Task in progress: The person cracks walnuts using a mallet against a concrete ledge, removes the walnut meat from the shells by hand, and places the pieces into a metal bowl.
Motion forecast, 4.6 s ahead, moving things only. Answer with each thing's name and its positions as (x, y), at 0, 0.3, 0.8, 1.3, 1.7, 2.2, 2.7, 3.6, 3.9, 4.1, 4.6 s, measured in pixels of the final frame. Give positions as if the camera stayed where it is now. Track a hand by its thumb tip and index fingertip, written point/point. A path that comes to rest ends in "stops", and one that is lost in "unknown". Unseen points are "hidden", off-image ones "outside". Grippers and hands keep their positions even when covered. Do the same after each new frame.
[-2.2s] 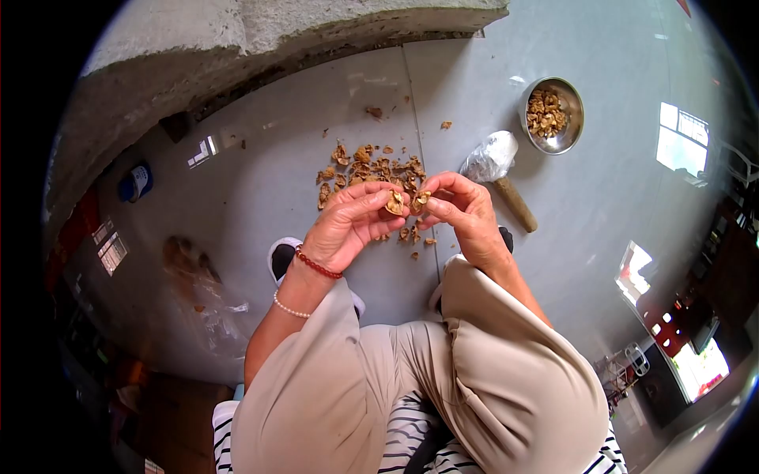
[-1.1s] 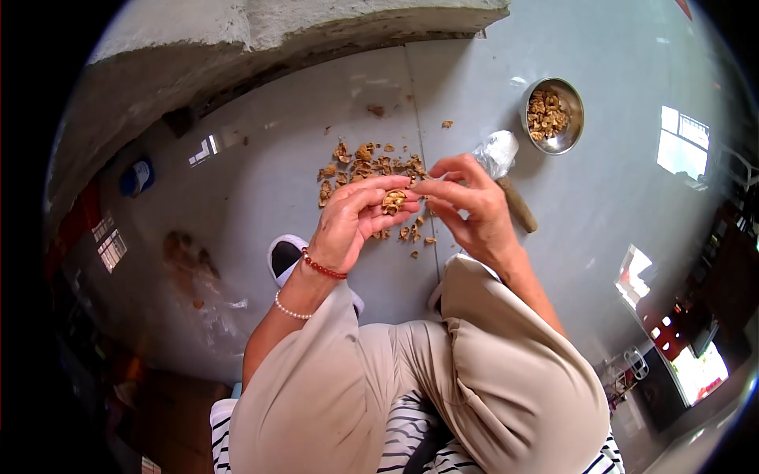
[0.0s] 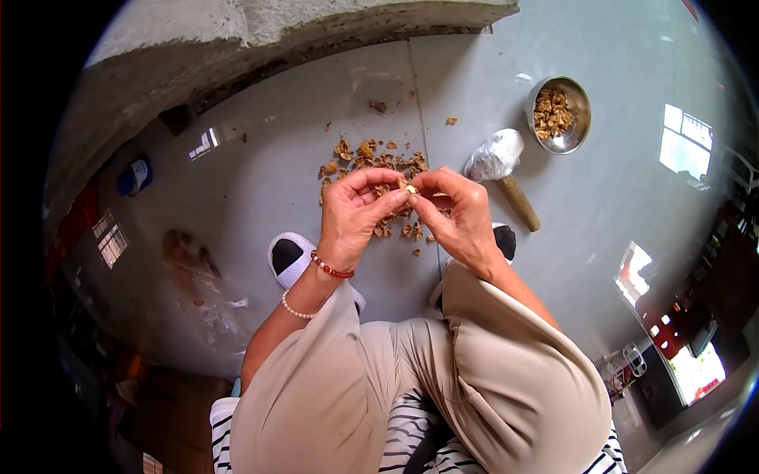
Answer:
cracked walnut piece: (407, 190) (407, 186) (406, 184) (399, 179) (388, 178) hidden hidden hidden hidden hidden hidden
cracked walnut piece: hidden hidden hidden hidden hidden (442, 195) (426, 208) (416, 212) (413, 211) (414, 207) (411, 202)
left hand: (401, 190)/(399, 175) (401, 190)/(401, 173) (398, 190)/(404, 170) (385, 177)/(400, 160) (370, 173)/(397, 161) (364, 172)/(361, 146) (418, 221)/(419, 203) (403, 208)/(410, 197) (402, 206)/(409, 196) (404, 204)/(408, 192) (402, 195)/(408, 187)
right hand: (415, 195)/(415, 185) (415, 193)/(416, 186) (414, 189)/(417, 182) (435, 188)/(438, 182) (555, 141)/(565, 132) (449, 210)/(451, 193) (424, 219)/(428, 206) (430, 205)/(422, 209) (428, 202)/(421, 208) (428, 199)/(420, 203) (427, 194)/(419, 199)

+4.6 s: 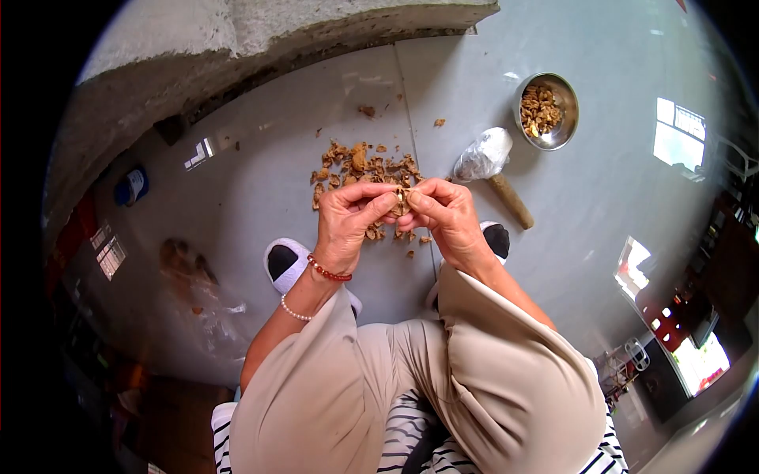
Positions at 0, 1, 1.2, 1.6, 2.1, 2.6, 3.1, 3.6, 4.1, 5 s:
cracked walnut piece: (401, 203) (395, 194) (400, 195) (550, 142) (561, 148) (416, 173) (418, 178) (423, 179) (412, 179) (406, 182)
left hand: (391, 196)/(397, 188) (372, 184)/(389, 178) (379, 186)/(396, 181) (546, 122)/(543, 128) (504, 147)/(499, 144) (415, 184)/(413, 167) (414, 188)/(413, 170) (413, 186)/(419, 172) (398, 183)/(407, 168) (393, 176)/(407, 172)
right hand: (416, 194)/(409, 199) (415, 188)/(405, 184) (418, 187)/(406, 184) (562, 151)/(549, 142) (575, 153)/(565, 148) (433, 173)/(422, 164) (432, 173)/(422, 167) (441, 162)/(424, 168) (427, 191)/(428, 171) (417, 189)/(424, 181)

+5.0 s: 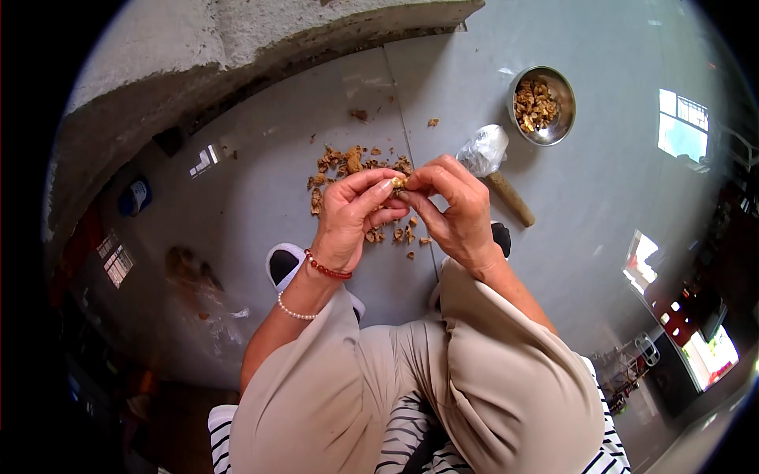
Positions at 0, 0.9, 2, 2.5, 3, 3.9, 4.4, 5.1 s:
cracked walnut piece: (398, 185) (401, 190) (405, 213) (405, 218) (408, 220) (408, 202) (405, 198) (404, 197)
walnut kernel piece: hidden hidden hidden hidden hidden hidden (439, 179) (513, 143)
left hand: (385, 179)/(400, 174) (384, 182)/(398, 176) (403, 226)/(399, 202) (400, 230)/(400, 207) (403, 229)/(403, 211) (406, 217)/(405, 187) (399, 207)/(404, 182) (396, 199)/(402, 180)
right hand: (409, 192)/(415, 183) (421, 195)/(418, 182) (416, 214)/(412, 209) (407, 237)/(401, 207) (403, 236)/(405, 210) (418, 206)/(418, 195) (447, 177)/(441, 169) (525, 147)/(506, 138)

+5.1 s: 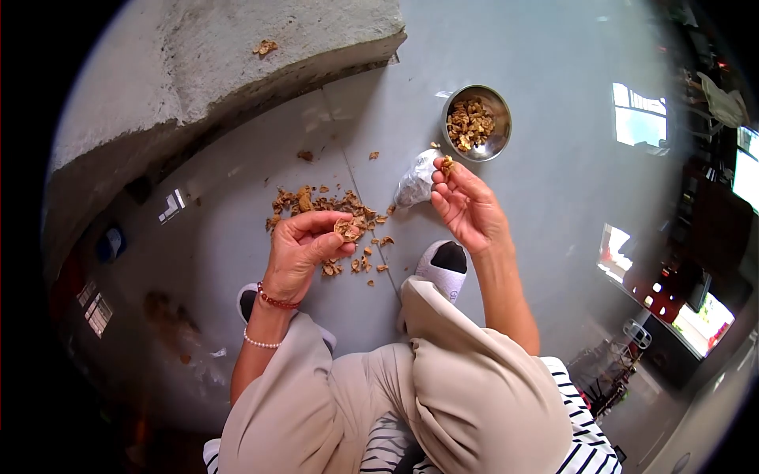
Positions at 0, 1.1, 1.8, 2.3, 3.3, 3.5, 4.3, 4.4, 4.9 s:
wooden-handled mallet with plastic-wrapped head: (425, 190) (425, 190) (425, 190) (425, 190) (425, 190) (425, 190) (431, 198) (431, 200) (427, 210)
left hand: (339, 232)/(345, 214) (335, 230)/(342, 214) (336, 227)/(345, 210) (327, 226)/(335, 209) (199, 306)/(208, 304) (197, 373)/(201, 368) (164, 319)/(162, 318) (169, 331)/(165, 326) (209, 314)/(202, 291)
right hand: (457, 166)/(439, 161) (403, 146)/(402, 137) (456, 138)/(459, 135) (518, 102)/(524, 98) (378, 220)/(371, 212) (356, 233)/(349, 224) (446, 224)/(453, 205) (443, 221)/(452, 200) (432, 228)/(443, 220)

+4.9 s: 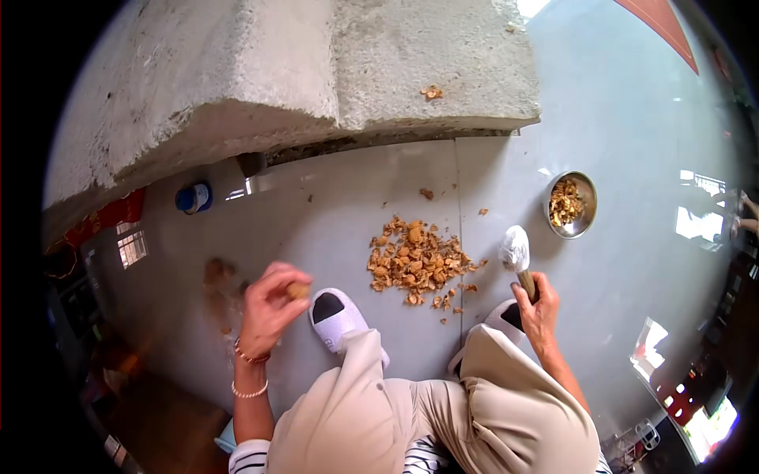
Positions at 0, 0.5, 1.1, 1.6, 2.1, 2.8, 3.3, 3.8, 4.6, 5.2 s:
wooden-handled mallet with plastic-wrapped head: (522, 269) (518, 126) (485, 107) (489, 98) (531, 106) (503, 102) (466, 112) (471, 121) (507, 232) (508, 240)
whole walnut: (298, 290) (423, 93) (417, 92) (421, 95) (415, 91) (419, 98) (414, 103) (410, 108) (523, 322) hidden
left hand: (306, 301)/(308, 279) (428, 104)/(419, 83) (430, 106)/(415, 88) (426, 107)/(414, 86) (420, 105)/(412, 85) (423, 108)/(415, 90) (420, 111)/(413, 90) (424, 112)/(414, 92) (518, 345)/(537, 314) outside
right hand: (517, 285)/(527, 281) (509, 153)/(514, 168) (475, 125)/(496, 144) (471, 123)/(498, 141) (523, 122)/(513, 149) (482, 125)/(496, 141) (459, 136)/(489, 151) (464, 145)/(486, 159) (506, 252)/(521, 243) (492, 262)/(498, 244)

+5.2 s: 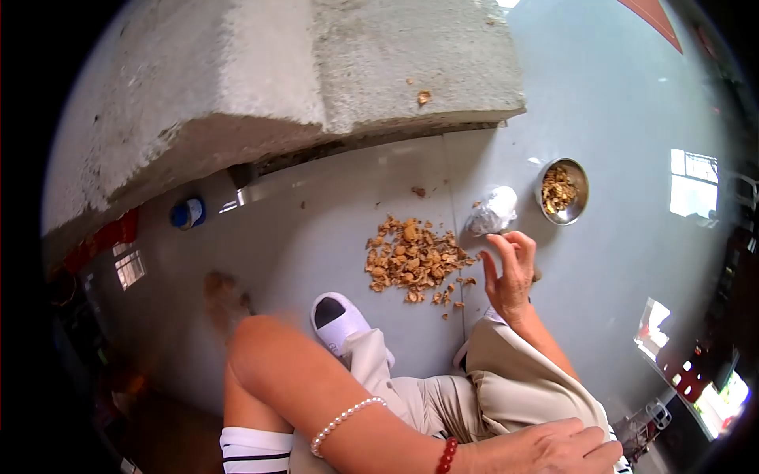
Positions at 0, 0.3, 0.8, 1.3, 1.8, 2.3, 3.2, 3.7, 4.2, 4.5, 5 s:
whole walnut: hidden hidden hidden (473, 254) (461, 255) (445, 259) (439, 250) (431, 248) (442, 254) stops
left hand: outside (581, 454)/(602, 432) (649, 398)/(667, 380) (458, 258)/(460, 243) (453, 258)/(450, 239) (437, 263)/(440, 250) (418, 240)/(429, 236) (419, 239)/(436, 234) (434, 247)/(446, 238) (434, 248)/(448, 244) (429, 246)/(438, 233)
right hand: (488, 255)/(493, 236) (482, 255)/(485, 238) (473, 255)/(478, 241) (497, 276)/(495, 236) (470, 275)/(479, 254) (446, 276)/(446, 252) (452, 261)/(451, 241) (429, 283)/(429, 266) (442, 262)/(446, 252) (443, 262)/(445, 254) (452, 260)/(452, 252)

